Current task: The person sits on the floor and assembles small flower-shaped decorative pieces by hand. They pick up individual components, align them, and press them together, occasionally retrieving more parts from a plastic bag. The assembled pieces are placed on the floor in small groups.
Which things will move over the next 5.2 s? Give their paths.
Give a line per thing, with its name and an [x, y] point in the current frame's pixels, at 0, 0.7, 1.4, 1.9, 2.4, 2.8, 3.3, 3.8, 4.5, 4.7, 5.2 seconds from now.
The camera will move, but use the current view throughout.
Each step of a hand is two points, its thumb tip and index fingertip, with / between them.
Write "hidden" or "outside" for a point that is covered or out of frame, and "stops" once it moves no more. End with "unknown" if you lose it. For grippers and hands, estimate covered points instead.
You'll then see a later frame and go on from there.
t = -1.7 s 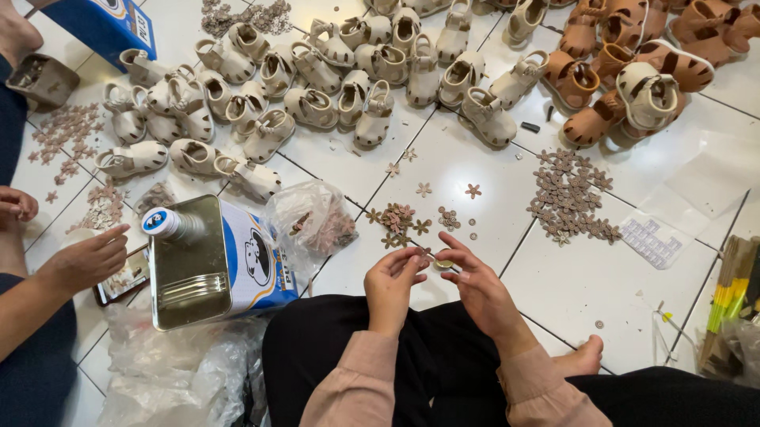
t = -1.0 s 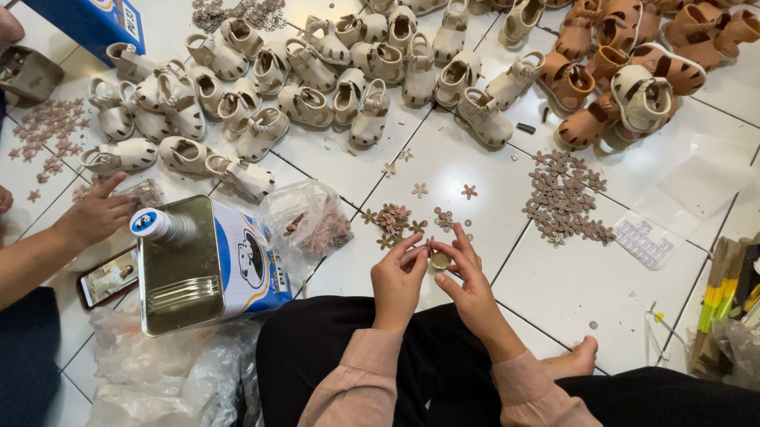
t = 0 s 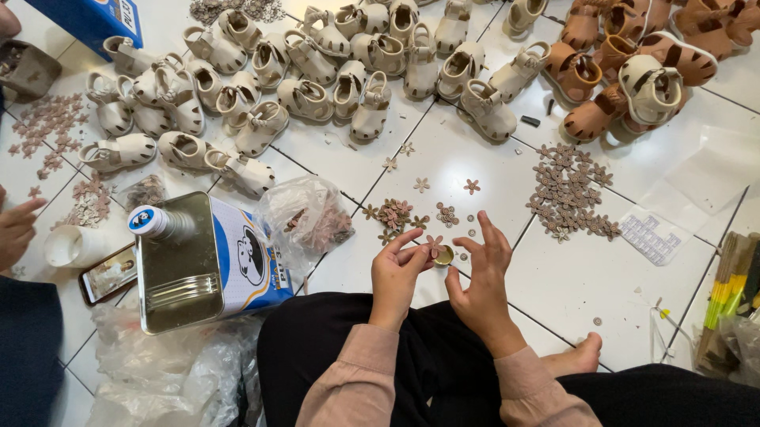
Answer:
small round flower center: [471, 232] [471, 232] [471, 232] [472, 232] [456, 233] [443, 236] [440, 235] [435, 238] [436, 241] [438, 246] [440, 249]
left hand: [425, 247]/[423, 230] [425, 247]/[420, 228] [426, 248]/[422, 229] [425, 241]/[423, 224] [432, 242]/[426, 225] [431, 242]/[426, 224] [432, 242]/[425, 224] [430, 239]/[421, 222] [431, 240]/[420, 219] [441, 245]/[423, 221] [430, 240]/[419, 218]
right hand: [452, 270]/[450, 243] [449, 275]/[431, 247] [490, 250]/[489, 230] [468, 234]/[472, 205] [461, 238]/[483, 207] [450, 243]/[467, 222] [454, 246]/[458, 221] [488, 239]/[491, 214] [470, 241]/[471, 217] [455, 244]/[456, 221] [459, 241]/[459, 222]

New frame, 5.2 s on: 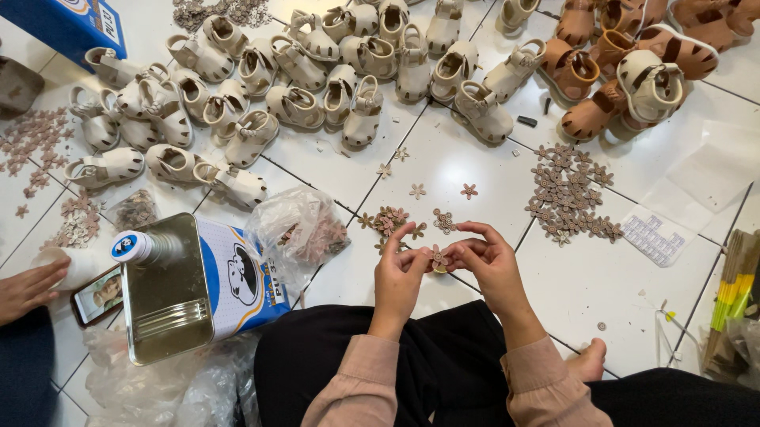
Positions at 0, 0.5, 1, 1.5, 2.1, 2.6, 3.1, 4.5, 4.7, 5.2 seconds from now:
pink flower cutout: [438, 257] [455, 188] stops
pink flower cutout: hidden hidden hidden [395, 238] [417, 239] [417, 240] [414, 239] [440, 250] stops
small round flower center: [438, 257] [455, 188] stops
left hand: [427, 249]/[415, 225] [406, 239]/[395, 225] [361, 234]/[376, 229] [405, 239]/[405, 235] [414, 244]/[411, 230] [410, 242]/[413, 231] [407, 240]/[411, 231] [430, 252]/[427, 231] stops
right hand: [457, 247]/[457, 228] [472, 232]/[484, 213] [426, 230]/[414, 203] [432, 243]/[437, 209] [464, 279]/[443, 258] [463, 279]/[441, 258] [470, 272]/[451, 259] [472, 274]/[448, 248] [470, 279]/[439, 252] [468, 280]/[436, 253]

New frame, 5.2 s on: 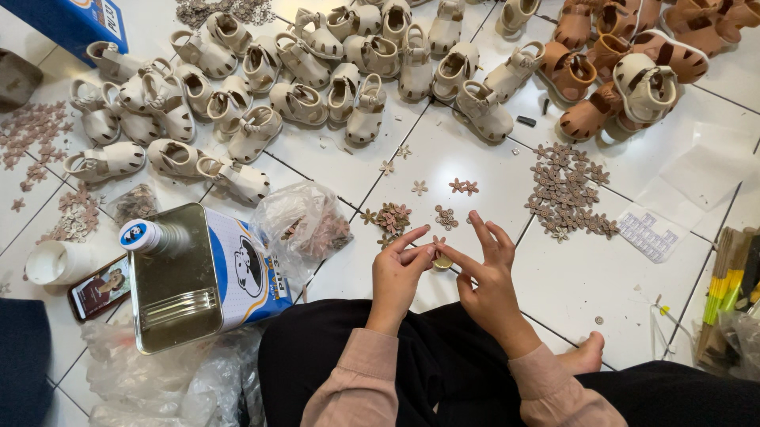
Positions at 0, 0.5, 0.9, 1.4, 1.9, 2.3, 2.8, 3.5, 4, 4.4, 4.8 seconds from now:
pink flower cutout: [438, 244] [436, 245] [436, 248] [421, 236] [427, 235] [431, 236] [431, 238] [435, 243] [438, 243] [430, 244] [429, 244]
small round flower center: hidden hidden hidden hidden [455, 229] [437, 242] [470, 229] [436, 243] [438, 244] [430, 245] [429, 245]
left hand: [431, 247]/[428, 227] [429, 248]/[425, 229] [428, 249]/[422, 231] [413, 240]/[407, 222] [419, 240]/[412, 222] [423, 242]/[415, 224] [423, 244]/[415, 224] [428, 246]/[420, 226] [430, 247]/[424, 226] [427, 243]/[412, 222] [422, 241]/[411, 222]
right hand: [469, 274]/[439, 248] [463, 275]/[437, 250] [496, 248]/[489, 230] [468, 246]/[465, 221] [452, 228]/[458, 199] [441, 249]/[460, 203] [475, 228]/[485, 197] [443, 248]/[451, 207] [442, 246]/[458, 205] [464, 231]/[466, 204] [459, 233]/[453, 212]

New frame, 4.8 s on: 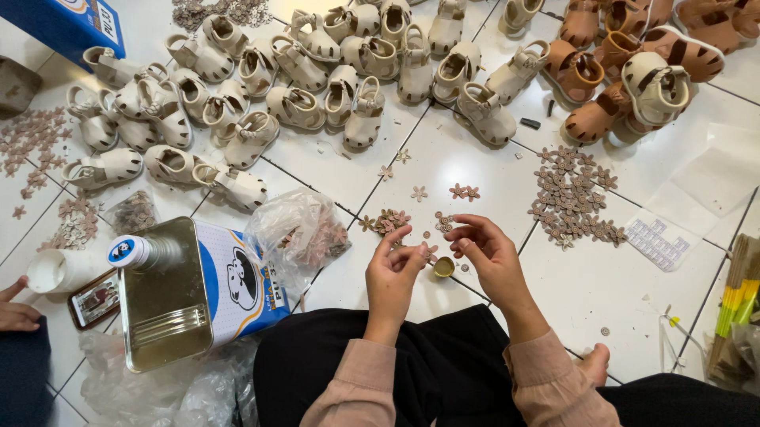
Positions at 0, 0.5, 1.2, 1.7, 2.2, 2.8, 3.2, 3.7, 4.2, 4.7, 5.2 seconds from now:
pink flower cutout: [429, 253] [434, 251] [442, 193] stops
pink flower cutout: hidden hidden hidden [407, 248] [416, 249] [417, 244] [413, 245] [435, 250] [444, 253] stops
left hand: [421, 250]/[411, 229] [436, 257]/[399, 222] [348, 241]/[360, 233] [358, 235]/[365, 225] [418, 251]/[421, 242] [410, 246]/[411, 236] [405, 241]/[410, 236] [426, 251]/[423, 232] [437, 256]/[429, 233] stops
right hand: [460, 241]/[454, 219] [448, 245]/[451, 220] [422, 239]/[415, 214] [411, 251]/[403, 214] [461, 271]/[455, 248] [459, 284]/[441, 264] [471, 276]/[456, 260] [492, 275]/[477, 254] [468, 285]/[447, 256] [477, 279]/[456, 249] [475, 286]/[439, 256]

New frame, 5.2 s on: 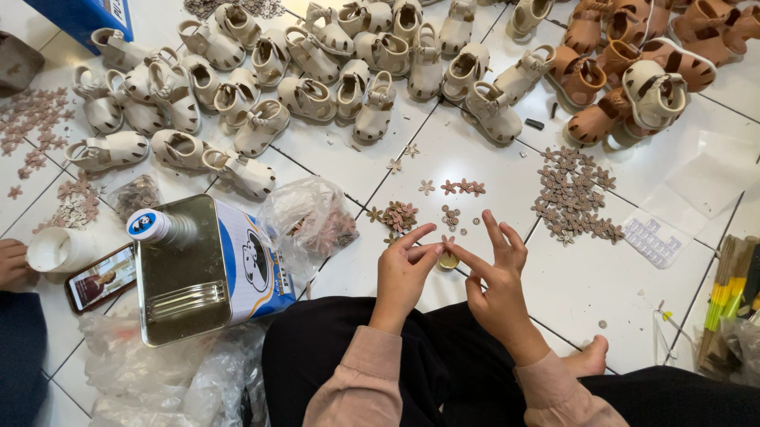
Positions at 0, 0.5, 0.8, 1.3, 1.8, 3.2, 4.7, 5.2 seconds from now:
pink flower cutout: [448, 243] [445, 243] [449, 249] [437, 242] [444, 243] [442, 241] [448, 187] [448, 187]
small round flower center: hidden hidden hidden [469, 235] [466, 236] [442, 240] hidden hidden
left hand: [441, 246]/[434, 226] [440, 247]/[433, 225] [441, 249]/[434, 227] [431, 244]/[421, 223] [436, 245]/[426, 224] [430, 241]/[427, 223] [358, 227]/[373, 219] [358, 230]/[362, 219]
right hand: [480, 277]/[447, 247] [477, 277]/[444, 248] [478, 274]/[462, 248] [471, 238]/[473, 213] [467, 236]/[476, 204] [480, 248]/[480, 221] [458, 236]/[457, 217] [411, 222]/[409, 195]

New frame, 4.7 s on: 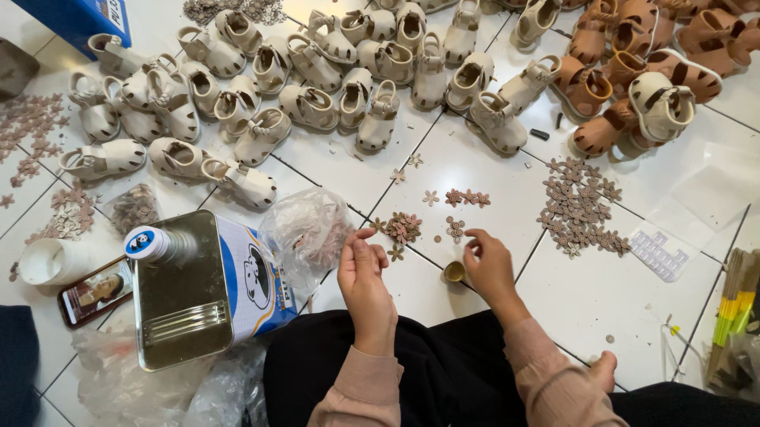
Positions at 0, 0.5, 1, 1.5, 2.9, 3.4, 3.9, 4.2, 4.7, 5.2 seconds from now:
pink flower cutout: hidden hidden [436, 246] [429, 246] [449, 250] [453, 253] [453, 253] [452, 253] [451, 256] [431, 239]
left hand: [362, 240]/[377, 232] [362, 243]/[366, 232] [435, 249]/[431, 243] [425, 245]/[424, 239] [441, 252]/[435, 234] [446, 254]/[439, 235] [446, 256]/[440, 236] [445, 256]/[441, 236] [443, 256]/[438, 238] [422, 244]/[416, 225]
right hand: [462, 247]/[461, 227] [414, 232]/[412, 205] [460, 262]/[466, 231] [466, 291]/[445, 271] [492, 282]/[477, 259] [484, 289]/[454, 259] [483, 288]/[454, 259] [482, 288]/[453, 258] [511, 275]/[514, 255] [459, 244]/[462, 223]

